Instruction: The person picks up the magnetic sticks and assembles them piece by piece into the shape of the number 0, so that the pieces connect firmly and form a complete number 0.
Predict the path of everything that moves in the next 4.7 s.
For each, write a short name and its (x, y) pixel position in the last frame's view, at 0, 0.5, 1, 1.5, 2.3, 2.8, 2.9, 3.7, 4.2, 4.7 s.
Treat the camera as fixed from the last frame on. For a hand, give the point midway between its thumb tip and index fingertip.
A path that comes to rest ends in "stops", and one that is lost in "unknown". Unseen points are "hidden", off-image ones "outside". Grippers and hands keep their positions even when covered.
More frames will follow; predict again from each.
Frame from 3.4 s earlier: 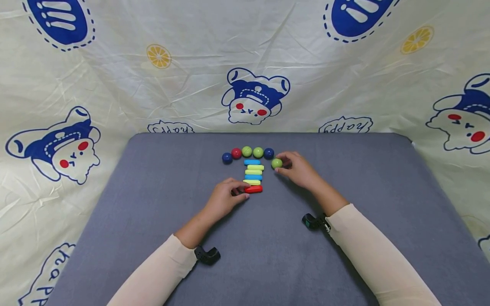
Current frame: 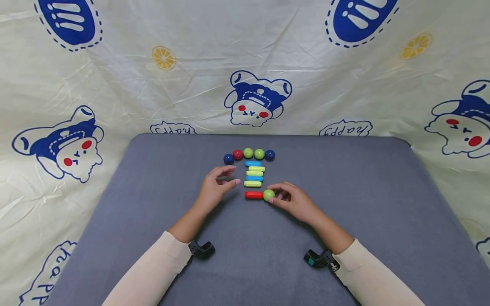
dark blue magnetic ball: (229, 160) (229, 160) (229, 159) (228, 159) (228, 168) (228, 178) (229, 181) (237, 194) stops
left hand: (246, 174) (238, 161) (238, 158) (239, 158) (237, 167) (238, 177) (239, 180) (246, 192) (249, 192) (250, 190)

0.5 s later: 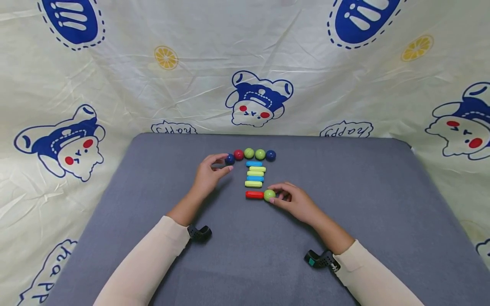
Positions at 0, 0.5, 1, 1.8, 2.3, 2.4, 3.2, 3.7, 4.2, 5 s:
dark blue magnetic ball: (230, 160) (230, 159) (229, 159) (229, 168) (229, 178) (230, 181) (238, 194) stops
left hand: (239, 161) (239, 158) (240, 158) (238, 167) (239, 177) (240, 180) (247, 192) (250, 192) (251, 190) (255, 181)

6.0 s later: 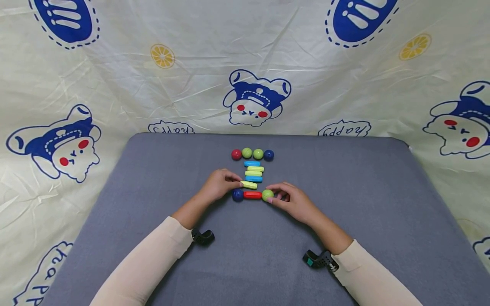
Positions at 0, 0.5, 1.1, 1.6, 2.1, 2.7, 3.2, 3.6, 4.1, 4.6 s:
yellow magnetic stick: (249, 184) (245, 183) (235, 175) (228, 178) (226, 190) (232, 203) (237, 201) stops
left hand: (251, 183) (248, 180) (239, 173) (235, 171) (237, 180) (243, 189) (248, 188) stops

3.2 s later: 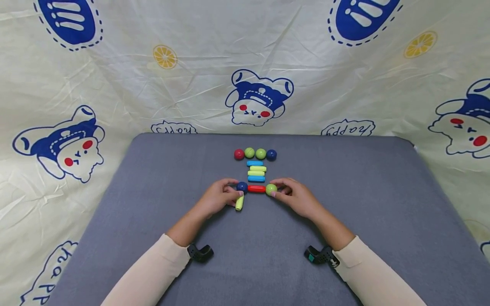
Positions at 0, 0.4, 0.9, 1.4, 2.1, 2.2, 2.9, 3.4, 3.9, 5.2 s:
right hand: (279, 187) (279, 188) (279, 187) (279, 187) (280, 183) (281, 182) (283, 165) (282, 153) (279, 153) (284, 152)

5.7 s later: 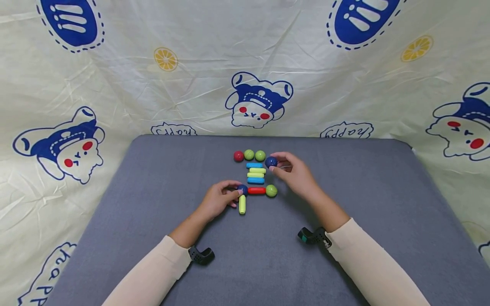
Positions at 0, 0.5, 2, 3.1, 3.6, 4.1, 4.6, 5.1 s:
dark blue magnetic ball: (271, 162) (263, 180) (242, 221) stops
left hand: (251, 188) (251, 188) (251, 188) (252, 188) (252, 188) (251, 183) (259, 181) (262, 180)
right hand: (279, 162) (270, 180) (251, 218) (256, 206) (270, 189) (273, 189) stops

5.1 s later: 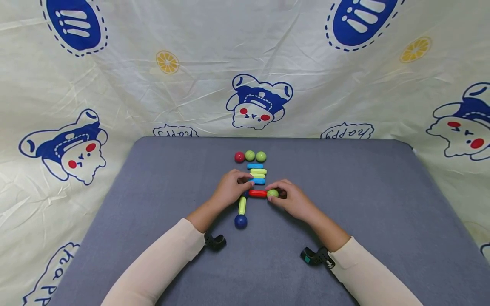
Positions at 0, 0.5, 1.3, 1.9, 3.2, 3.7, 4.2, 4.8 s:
red magnetic stick: (258, 194) (258, 195) (257, 197) (259, 196) (257, 183) stops
green magnetic ball: (273, 195) (273, 196) (273, 197) (273, 196) (271, 183) stops
dark blue magnetic ball: (245, 194) (244, 195) (243, 196) (244, 196) (244, 182) stops
yellow magnetic stick: (242, 206) (243, 209) (243, 211) (244, 210) (243, 195) stops
dark blue magnetic ball: (241, 222) (243, 226) (244, 228) (245, 227) (244, 209) stops
light blue magnetic stick: (257, 181) (257, 182) (250, 177) (240, 176) (239, 212) (240, 227) stops
left hand: (262, 181) (262, 182) (256, 178) (247, 178) (248, 213) (251, 229) stops
right hand: (275, 193) (275, 194) (273, 196) (273, 195) (271, 182) stops

